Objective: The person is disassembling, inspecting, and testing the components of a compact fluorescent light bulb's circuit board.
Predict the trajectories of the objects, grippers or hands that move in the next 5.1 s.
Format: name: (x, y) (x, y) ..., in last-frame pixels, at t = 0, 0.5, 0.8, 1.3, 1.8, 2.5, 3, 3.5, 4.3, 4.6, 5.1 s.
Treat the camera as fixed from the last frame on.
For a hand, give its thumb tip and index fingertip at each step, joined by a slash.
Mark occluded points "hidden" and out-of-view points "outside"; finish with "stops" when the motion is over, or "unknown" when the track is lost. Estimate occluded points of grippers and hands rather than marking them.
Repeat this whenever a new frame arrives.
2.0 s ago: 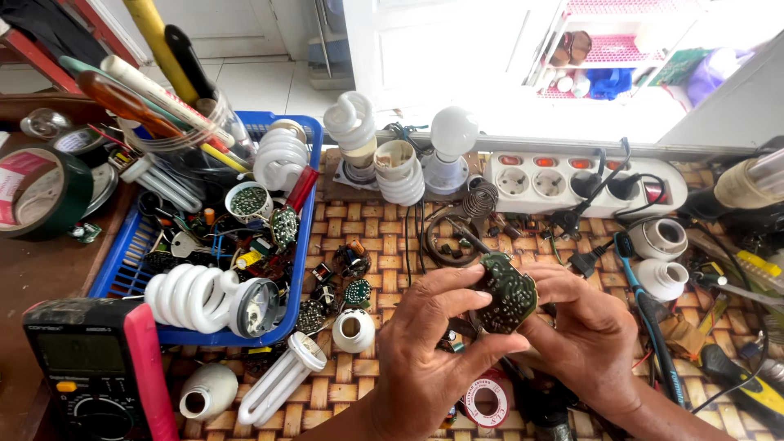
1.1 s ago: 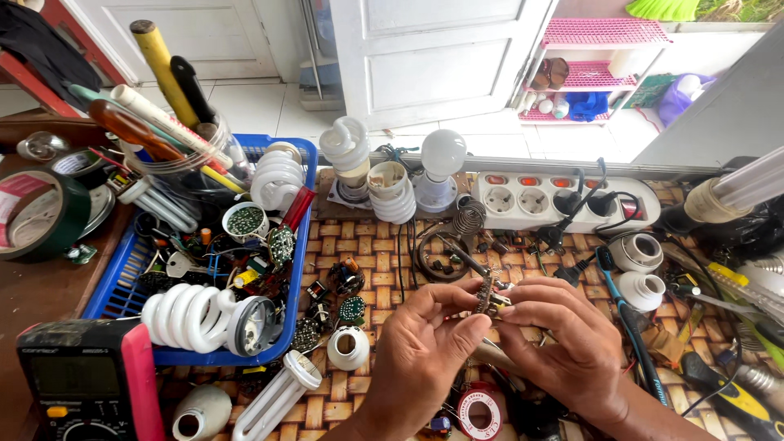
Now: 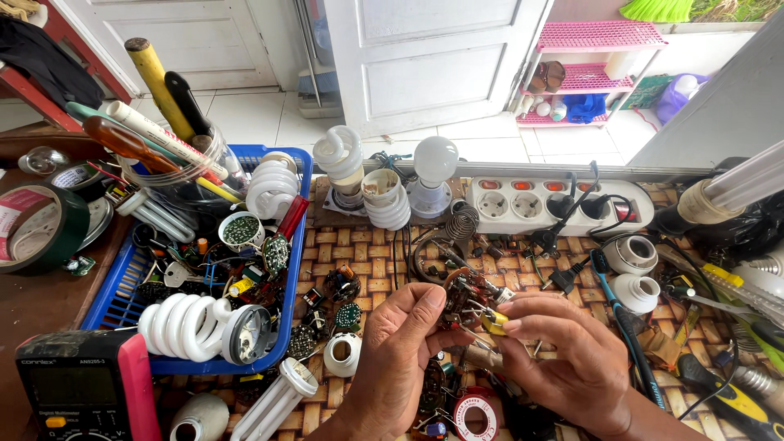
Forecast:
round CFL circuit board with yellow transformer: (472, 301) (479, 301) (475, 312) (468, 329) (465, 311) (488, 213) (465, 254) (467, 261) (451, 261) (461, 260) (460, 260)
left hand: (439, 295)/(448, 304) (451, 292)/(457, 306) (442, 305)/(453, 312) (428, 316)/(452, 322) (433, 307)/(449, 312) (451, 214)/(456, 222) (435, 266)/(438, 269) (438, 271)/(440, 275) (421, 263)/(430, 265) (430, 269)/(430, 278) (431, 272)/(429, 282)
right hand: (500, 341)/(513, 330) (507, 326)/(514, 306) (502, 333)/(514, 323) (494, 368)/(495, 346) (484, 328)/(494, 317) (493, 232)/(506, 223) (479, 272)/(482, 255) (473, 276)/(487, 265) (487, 292)/(475, 273) (474, 287)/(464, 271) (467, 294)/(460, 274)

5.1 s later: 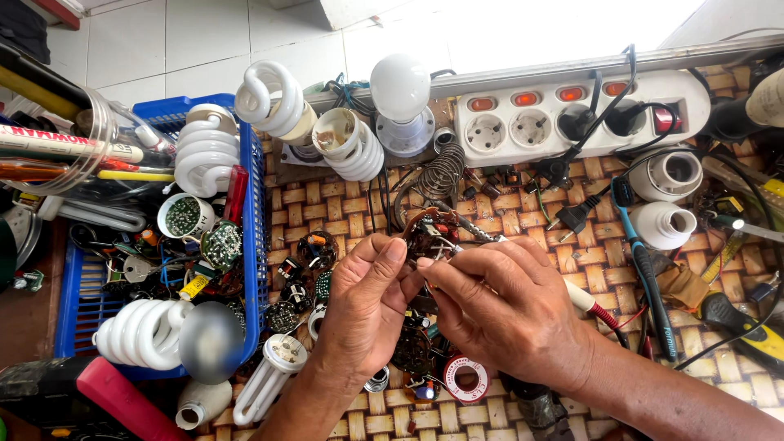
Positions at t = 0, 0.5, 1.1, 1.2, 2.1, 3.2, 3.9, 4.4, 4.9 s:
round CFL circuit board with yellow transformer: (432, 235) (435, 238) (429, 236) (426, 233) (433, 240) (437, 240) (441, 238) (445, 247) (445, 246)
left hand: (401, 247)/(400, 258) (402, 246)/(401, 259) (392, 242)/(396, 249) (385, 237)/(402, 232) (396, 245)/(399, 255) (404, 252)/(409, 256) (407, 256)/(418, 237) stops
right hand: (438, 284)/(426, 265) (434, 291)/(419, 270) (467, 258)/(469, 238) (470, 257)/(472, 240) (445, 265)/(446, 253) (440, 263)/(451, 255) (446, 276)/(449, 265) (459, 300)/(445, 277) (476, 302)/(448, 277)

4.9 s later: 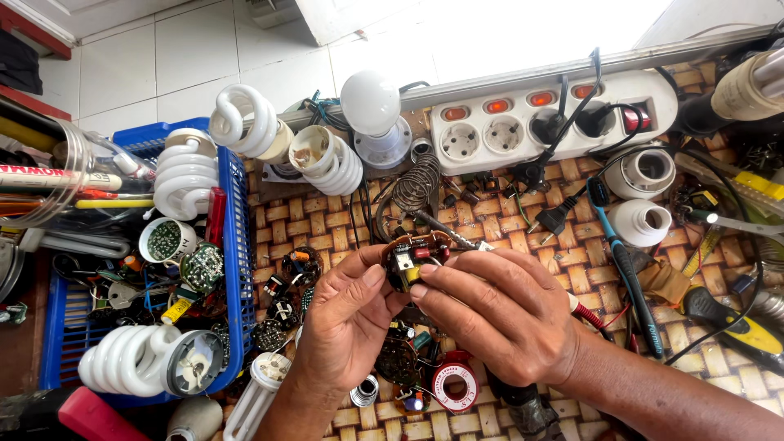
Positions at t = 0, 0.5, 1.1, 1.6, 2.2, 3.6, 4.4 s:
left hand: (376, 272)/(397, 250) (377, 276)/(392, 252) (408, 296)/(401, 257) (386, 268)/(397, 253) (396, 270)/(393, 260) (381, 258)/(396, 255) (372, 262)/(388, 247)
right hand: (443, 315)/(417, 291) (447, 322)/(420, 296) (442, 324)/(424, 296) (422, 278)/(416, 259) (413, 286)/(415, 267) (412, 279)/(414, 264) (426, 268)/(422, 249)

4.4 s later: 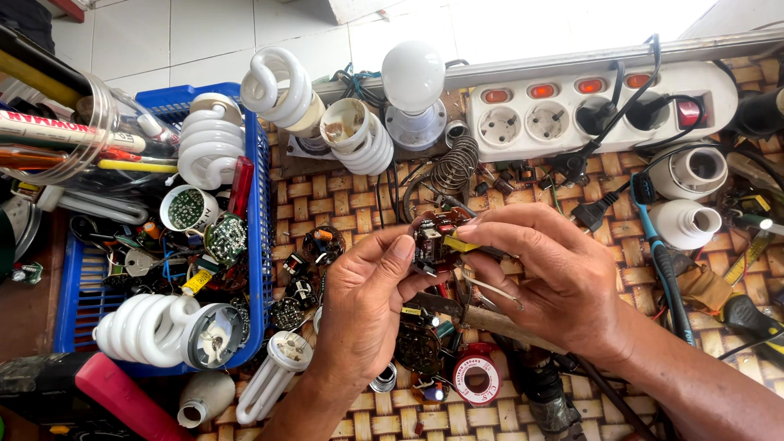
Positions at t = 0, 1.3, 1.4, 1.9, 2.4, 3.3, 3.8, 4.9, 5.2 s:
left hand: (405, 244)/(422, 230) (407, 244)/(412, 250) (408, 243)/(413, 249) (409, 242)/(414, 248) (411, 241)/(417, 247) (411, 241)/(417, 249) (411, 241)/(419, 250) (410, 243)/(423, 245) (409, 246)/(419, 250)
right hand: (467, 254)/(467, 234) (456, 269)/(449, 246) (454, 266)/(453, 244) (460, 252)/(459, 232) (458, 254)/(452, 230) (463, 252)/(454, 232) (456, 256)/(453, 235) (455, 260)/(459, 244) (453, 267)/(460, 251)

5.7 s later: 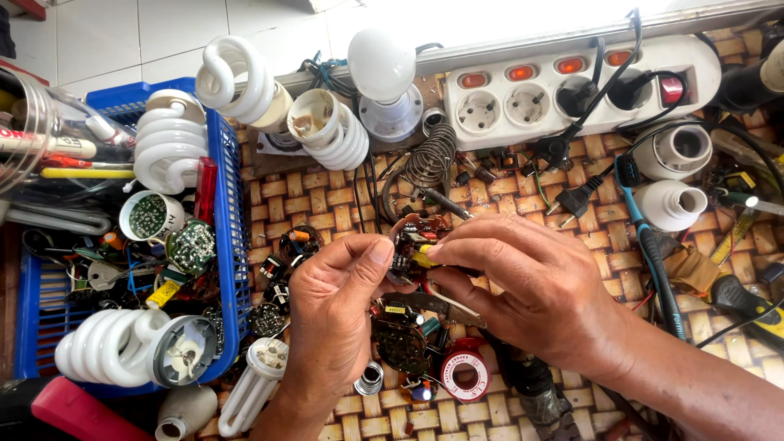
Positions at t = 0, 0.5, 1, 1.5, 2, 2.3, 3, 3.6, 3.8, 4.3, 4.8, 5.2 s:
round CFL circuit board with yellow transformer: (418, 245) (422, 246) (425, 249) (425, 247) (428, 246) (425, 247) (425, 240) (426, 239) (424, 236) (419, 230) stops
left hand: (385, 248)/(397, 251) (385, 250)/(397, 251) (384, 256)/(391, 247) (383, 256)/(395, 247) (389, 258)/(396, 246) (386, 255)/(394, 242) (389, 250)/(402, 239) (390, 253)/(405, 238) (391, 252)/(403, 238) (391, 247)/(403, 222) (384, 242)/(400, 243) (386, 247)/(397, 243)
right hand: (426, 276)/(439, 258) (437, 285)/(440, 263) (462, 307)/(447, 280) (484, 329)/(445, 279) (469, 355)/(447, 279) (473, 323)/(443, 273) (452, 294)/(439, 258) (466, 296)/(436, 261) (448, 286)/(436, 250) (441, 258)/(439, 224) (438, 258)/(439, 230) (446, 267)/(437, 236)

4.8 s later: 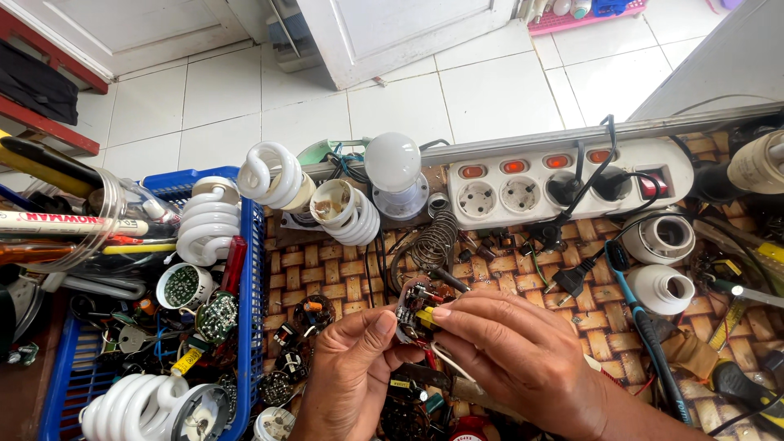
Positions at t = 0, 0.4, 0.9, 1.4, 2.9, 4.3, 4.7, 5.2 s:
left hand: (390, 318)/(405, 319) (392, 322)/(402, 318) (395, 322)/(403, 303) (427, 353)/(406, 304) (423, 354)/(407, 307) (424, 348)/(407, 305) stops
right hand: (437, 341)/(438, 316) (444, 350)/(436, 322) (441, 351)/(436, 323) (455, 376)/(436, 347) (437, 348)/(433, 307) (444, 343)/(436, 297) (449, 342)/(468, 294) (433, 341)/(436, 325)

